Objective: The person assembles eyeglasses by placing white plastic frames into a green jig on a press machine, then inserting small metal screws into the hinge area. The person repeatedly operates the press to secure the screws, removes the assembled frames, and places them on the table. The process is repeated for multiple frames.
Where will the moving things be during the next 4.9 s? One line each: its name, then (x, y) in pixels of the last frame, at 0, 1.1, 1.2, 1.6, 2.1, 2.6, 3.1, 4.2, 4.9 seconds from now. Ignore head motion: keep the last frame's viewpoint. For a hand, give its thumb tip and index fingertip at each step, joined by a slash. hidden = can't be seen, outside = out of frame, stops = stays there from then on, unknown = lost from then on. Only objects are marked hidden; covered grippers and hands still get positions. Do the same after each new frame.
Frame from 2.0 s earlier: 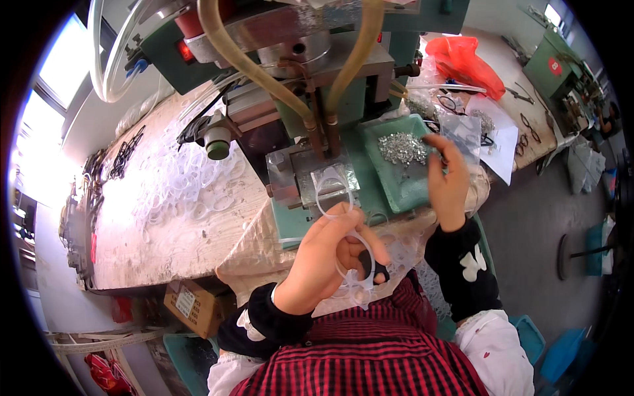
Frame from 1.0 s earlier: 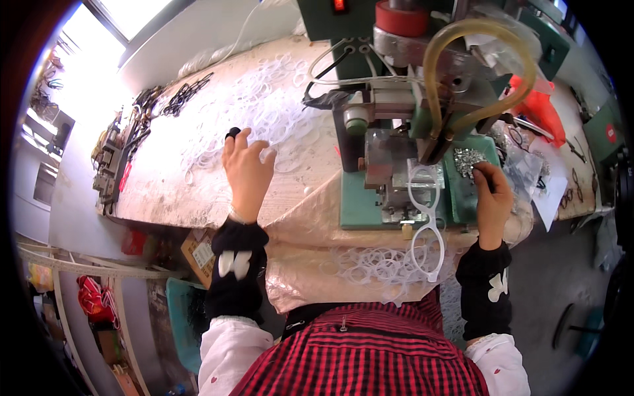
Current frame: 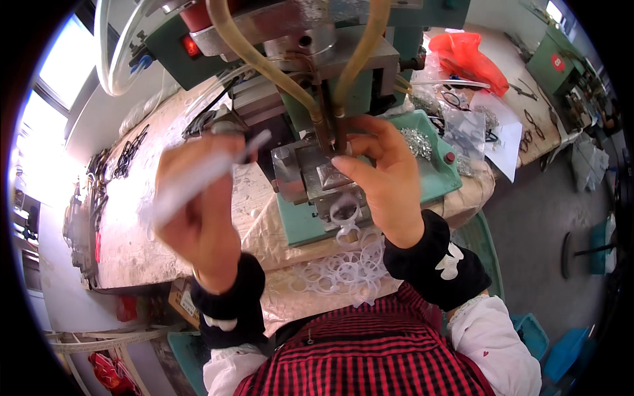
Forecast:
white plastic eyeglass frame: (203, 176) (353, 221) (354, 220) (344, 225) (347, 226) (347, 226) (347, 226) hidden hidden
white plastic eyeglass frame: hidden hidden hidden hidden hidden hidden (204, 156) (349, 225) (349, 225)
left hand: (203, 176)/(208, 142) (349, 236)/(364, 225) (349, 237)/(364, 225) (330, 255)/(334, 242) (261, 145)/(258, 136) (222, 193)/(222, 192) (197, 166)/(198, 142) (179, 244)/(175, 233) (216, 196)/(214, 189)
right hand: (340, 160)/(349, 122) (430, 137)/(437, 112) (435, 157)/(437, 140) (429, 173)/(431, 168) (413, 148)/(411, 139) (391, 158)/(389, 148) (338, 164)/(343, 129) (423, 165)/(425, 155) (404, 180)/(404, 171)

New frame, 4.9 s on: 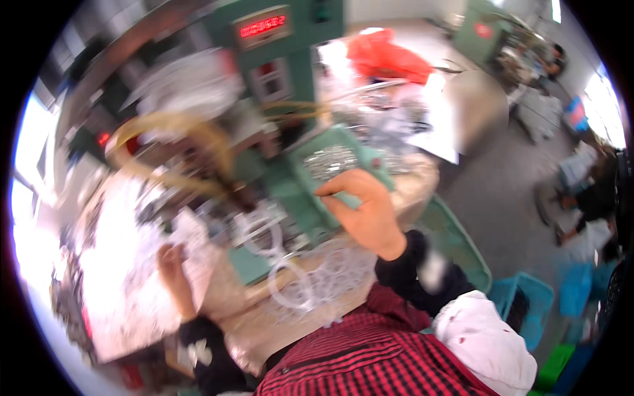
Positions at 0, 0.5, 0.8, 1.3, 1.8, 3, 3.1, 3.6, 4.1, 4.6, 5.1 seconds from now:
white plastic eyeglass frame: hidden (155, 279) (250, 288) (283, 252) (274, 263) (274, 263) (274, 263) hidden hidden hidden hidden
white plastic eyeglass frame: hidden hidden hidden hidden hidden (132, 274) (130, 261) (282, 255) (274, 261) stops
left hand: (174, 253)/(171, 246) (135, 264)/(143, 255) (245, 259)/(272, 275) (277, 238)/(293, 246) (271, 302)/(261, 282) (137, 280)/(131, 262) (129, 267)/(124, 238) (284, 265)/(288, 257) (199, 267)/(185, 253) (191, 238)/(179, 221) (200, 234)/(195, 231)
right hand: (328, 200)/(325, 193) (251, 203)/(255, 170) (295, 195)/(284, 171) (360, 185)/(351, 174) (333, 184)/(333, 178) (262, 203)/(265, 167) (254, 204)/(256, 167) (353, 159)/(356, 133) (339, 191)/(341, 187) (350, 191)/(351, 184) (270, 195)/(270, 175)

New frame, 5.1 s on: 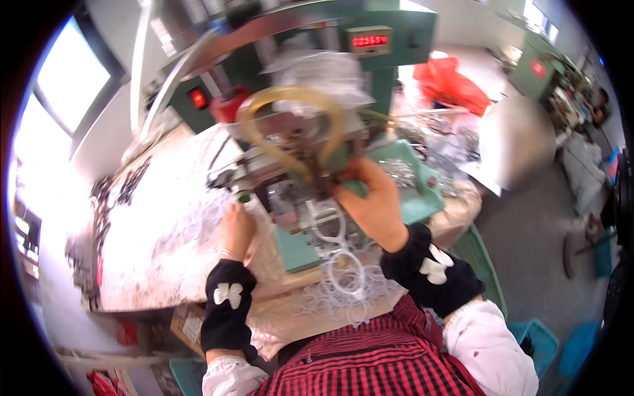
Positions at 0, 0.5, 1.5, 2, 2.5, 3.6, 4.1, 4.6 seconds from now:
left hand: (246, 217)/(242, 213) (233, 216)/(232, 211) (338, 270)/(348, 255) (222, 193)/(214, 194) (247, 220)/(241, 208) (335, 258)/(348, 253) (192, 249)/(185, 240) (221, 207)/(220, 205)
right hand: (338, 190)/(341, 172) (323, 198)/(329, 167) (393, 194)/(396, 191) (388, 190)/(388, 182) (362, 196)/(361, 181) (408, 194)/(407, 181) (395, 199)/(394, 191) (413, 209)/(414, 202)

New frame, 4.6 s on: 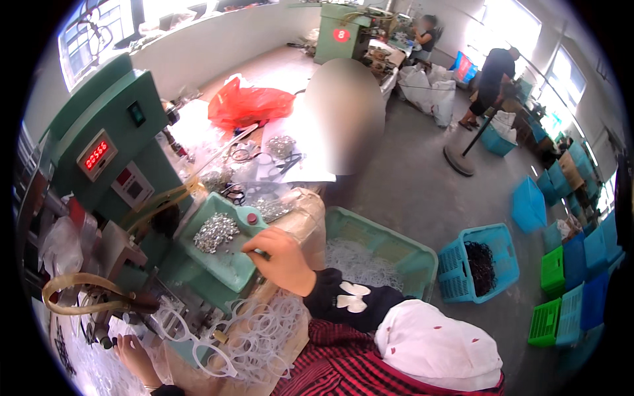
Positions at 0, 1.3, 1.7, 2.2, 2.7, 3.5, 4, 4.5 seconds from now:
left hand: (126, 339)/(123, 337) (210, 345)/(206, 333) (256, 369)/(221, 361) (127, 344)/(127, 354) (134, 343)/(133, 349) (205, 355)/(196, 340) (242, 365)/(209, 354) (111, 352)/(107, 353)
right hand: (250, 254)/(246, 249) (232, 222)/(224, 204) (231, 246)/(229, 241) (225, 240)/(220, 236) (186, 282)/(178, 271) (199, 248)/(186, 218) (221, 237)/(218, 232) (219, 227)/(216, 222)

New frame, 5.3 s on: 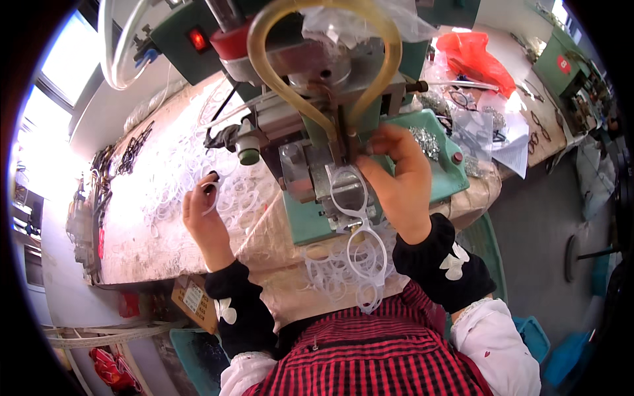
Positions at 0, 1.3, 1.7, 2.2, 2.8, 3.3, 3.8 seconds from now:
white plastic eyeglass frame: (211, 195) (355, 225) (334, 234) (334, 234) (334, 234) (334, 234) hidden
white plastic eyeglass frame: hidden hidden hidden hidden (250, 219) (173, 196) (349, 222)
left hand: (195, 190)/(206, 184) (364, 201)/(375, 214) (294, 245)/(299, 241) (248, 160)/(241, 159) (231, 194)/(243, 199) (178, 174)/(223, 184) (367, 199)/(381, 215)
right hand: (359, 161)/(367, 132) (427, 138)/(430, 138) (426, 156)/(425, 149) (432, 161)/(431, 153) (368, 148)/(375, 120) (361, 168)/(366, 125) (434, 162)/(436, 149)

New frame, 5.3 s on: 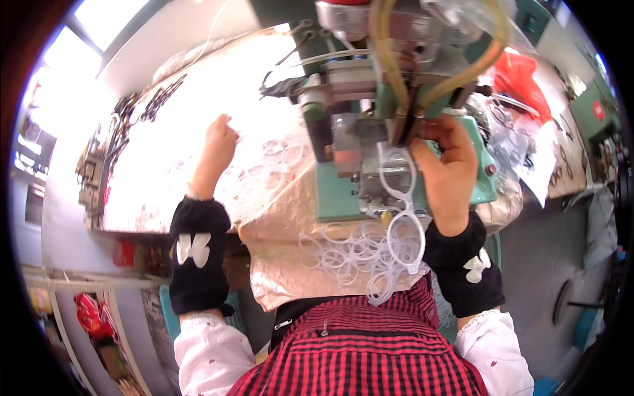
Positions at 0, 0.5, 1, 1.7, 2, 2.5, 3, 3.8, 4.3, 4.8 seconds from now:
white plastic eyeglass frame: hidden (224, 157) (396, 209) (398, 210) (398, 210) (398, 210) hidden hidden hidden hidden
white plastic eyeglass frame: hidden hidden hidden hidden hidden (255, 147) (398, 209) stops
left hand: (226, 128)/(228, 120) (233, 131)/(257, 138) (410, 187)/(417, 215) (272, 140)/(265, 140) (266, 145)/(265, 148) (251, 152)/(258, 139) (390, 224)/(411, 215) (305, 137)/(270, 107) (278, 155)/(271, 164) (256, 154)/(262, 149)
right hand: (412, 141)/(422, 118) (410, 159)/(417, 119) (463, 168)/(465, 158) (453, 153)/(453, 146) (476, 192)/(479, 185) (408, 147)/(423, 116) (456, 142)/(469, 115) (448, 153)/(450, 145) (459, 170)/(460, 163) (407, 147)/(420, 120)

